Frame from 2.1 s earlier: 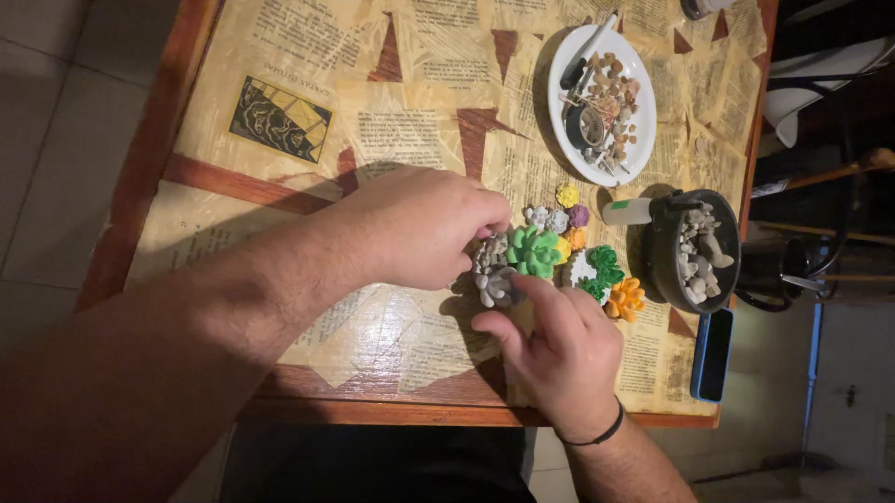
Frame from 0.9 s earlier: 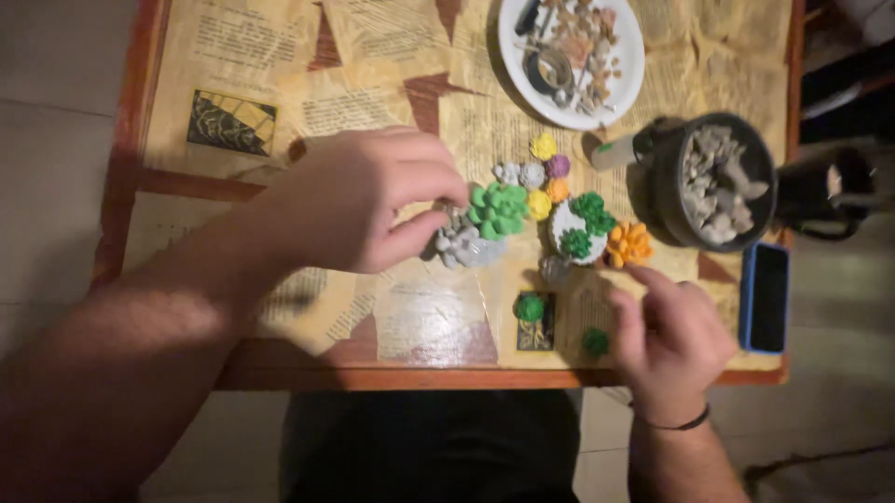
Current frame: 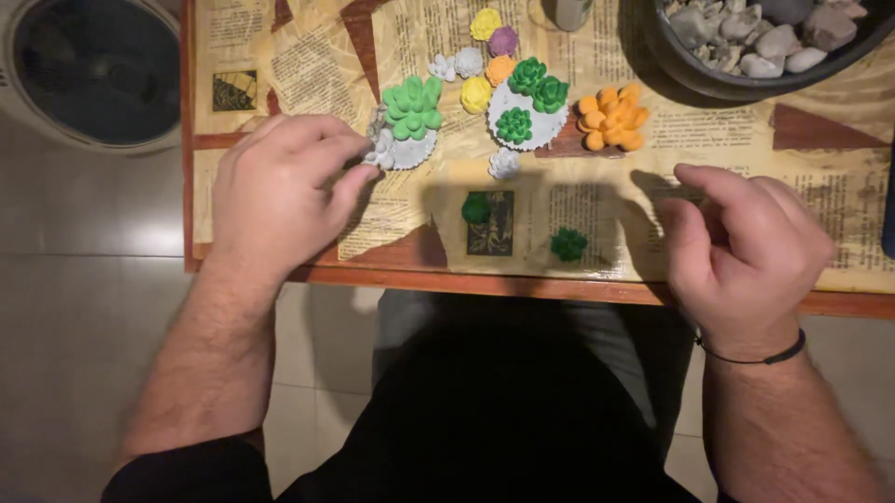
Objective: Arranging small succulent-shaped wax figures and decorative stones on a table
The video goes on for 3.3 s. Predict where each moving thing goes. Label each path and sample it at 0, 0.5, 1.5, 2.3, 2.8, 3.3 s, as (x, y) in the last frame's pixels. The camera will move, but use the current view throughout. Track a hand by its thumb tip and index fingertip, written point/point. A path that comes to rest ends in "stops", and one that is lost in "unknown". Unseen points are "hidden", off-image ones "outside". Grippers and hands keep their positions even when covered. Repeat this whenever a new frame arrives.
left hand: (374, 167)/(365, 145) (383, 166)/(375, 145) (390, 165)/(385, 146) (393, 165)/(389, 146) (392, 166)/(388, 146) (364, 156)/(367, 140)
right hand: (683, 189)/(686, 174) (678, 195)/(684, 183) (675, 196)/(685, 187) (671, 197)/(684, 187) stops

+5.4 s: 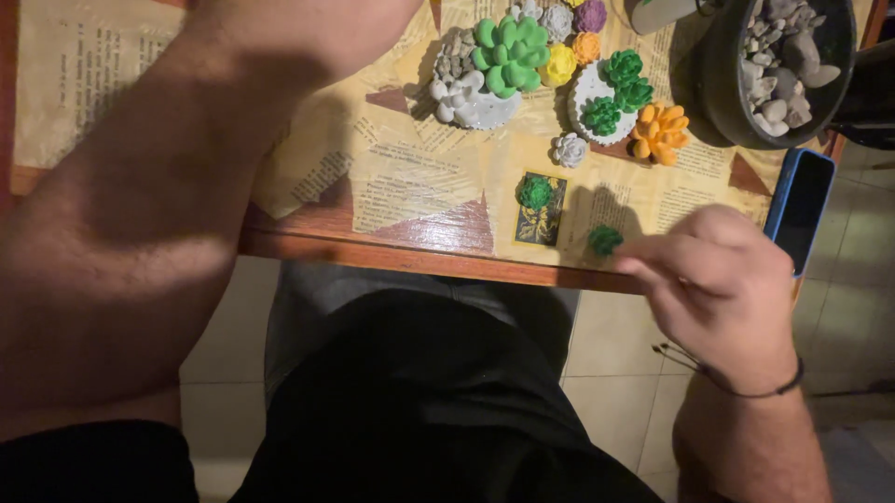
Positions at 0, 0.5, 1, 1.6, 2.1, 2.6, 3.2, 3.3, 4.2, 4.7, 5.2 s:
right hand: (616, 262)/(621, 251) (749, 290)/(721, 309) (772, 303)/(709, 305) (741, 281)/(689, 295) (741, 279)/(690, 296) (754, 300)/(691, 297) (752, 299)/(691, 294) (753, 298)/(692, 294) (754, 296)/(691, 295) (722, 272)/(686, 287) (729, 270)/(708, 263)

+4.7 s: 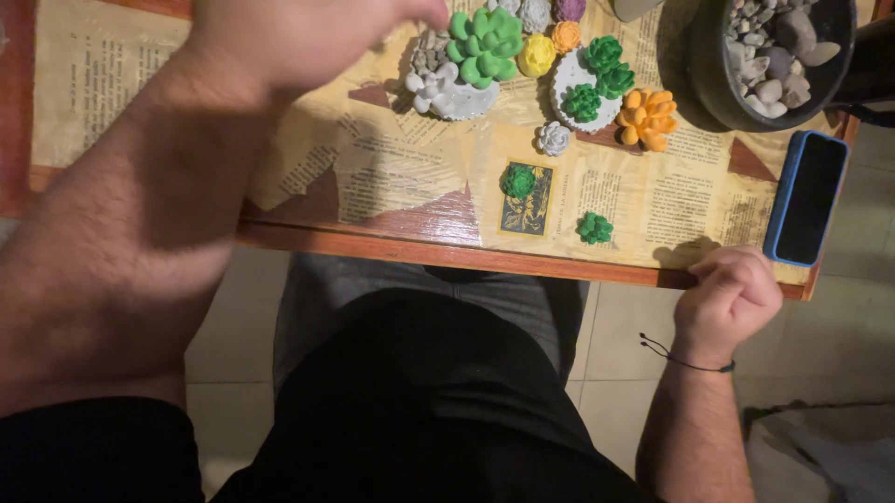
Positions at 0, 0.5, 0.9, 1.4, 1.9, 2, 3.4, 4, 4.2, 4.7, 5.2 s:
left hand: (456, 16)/(442, 21) outside/(370, 12) outside outside outside outside (437, 99)/(441, 107) outside outside outside outside
right hand: (735, 259)/(697, 277) (741, 256)/(719, 250) (707, 275)/(689, 265) (698, 267)/(689, 253) (684, 270)/(672, 255) (685, 269)/(670, 252) (690, 266)/(673, 252) (693, 270)/(672, 253) (689, 266)/(674, 250) (714, 254)/(698, 245) (819, 53)/(821, 50)

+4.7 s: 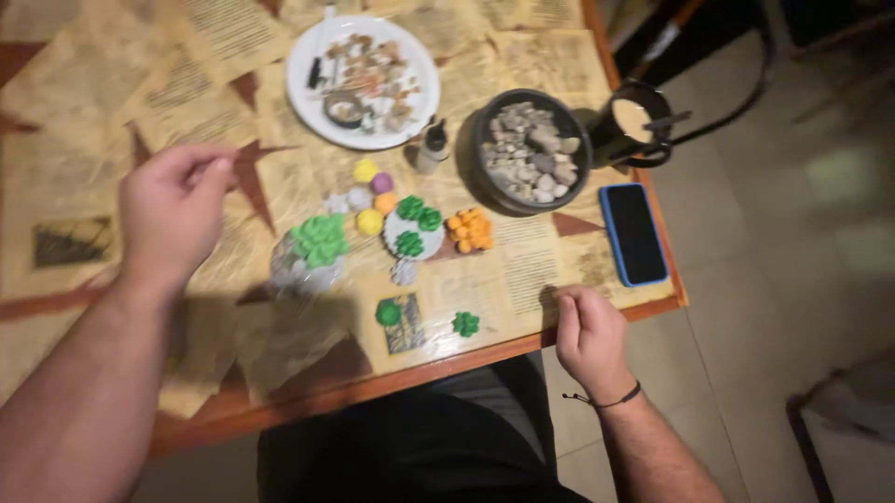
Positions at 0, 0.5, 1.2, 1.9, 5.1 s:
left hand: (224, 163)/(231, 152) (222, 157)/(225, 147) (226, 158)/(230, 150) (249, 145)/(251, 155) unknown
right hand: (568, 300)/(559, 296) (544, 154)/(547, 151) (513, 144)/(517, 139) (569, 164)/(574, 161) (367, 287)/(347, 279)

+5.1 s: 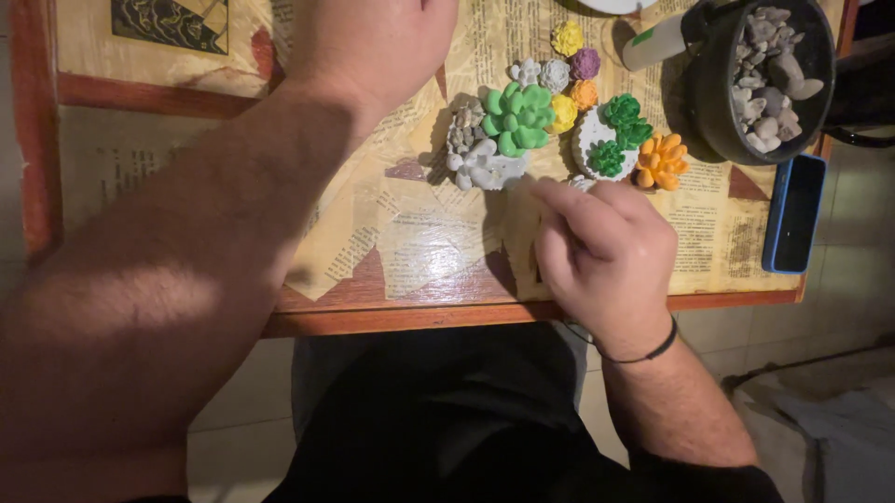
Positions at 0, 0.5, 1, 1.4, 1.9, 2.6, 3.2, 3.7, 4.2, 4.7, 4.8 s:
right hand: (552, 208)/(535, 192) (528, 210)/(507, 186) (525, 199)/(504, 172) (526, 198)/(504, 172) (527, 194)/(507, 171) (657, 186)/(676, 229) (621, 256)/(579, 224) (521, 223)/(552, 37) (554, 165)/(565, 191) (681, 350)/(672, 354) (730, 311)/(722, 342)

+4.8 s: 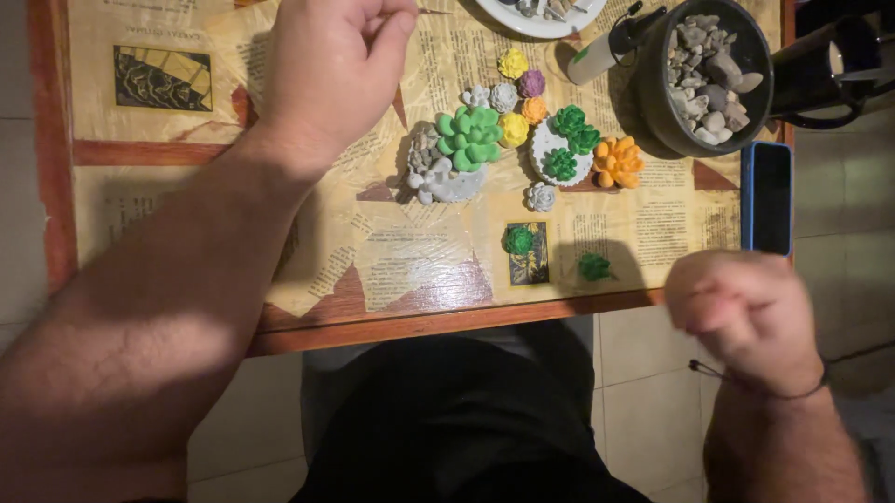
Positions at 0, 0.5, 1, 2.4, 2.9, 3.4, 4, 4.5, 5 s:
tiny dark pebble: hidden hidden hidden (510, 200) (485, 195) (483, 184) hidden hidden hidden
left hand: (403, 15)/(401, 54) (403, 8)/(409, 31) outside/(411, 51) outside/(391, 44) unknown
right hand: (690, 293)/(690, 325) (744, 217)/(700, 255) (722, 86)/(731, 71) (529, 204)/(520, 198) (497, 194)/(495, 194) (505, 193)/(497, 188) (497, 199)/(475, 188) stops

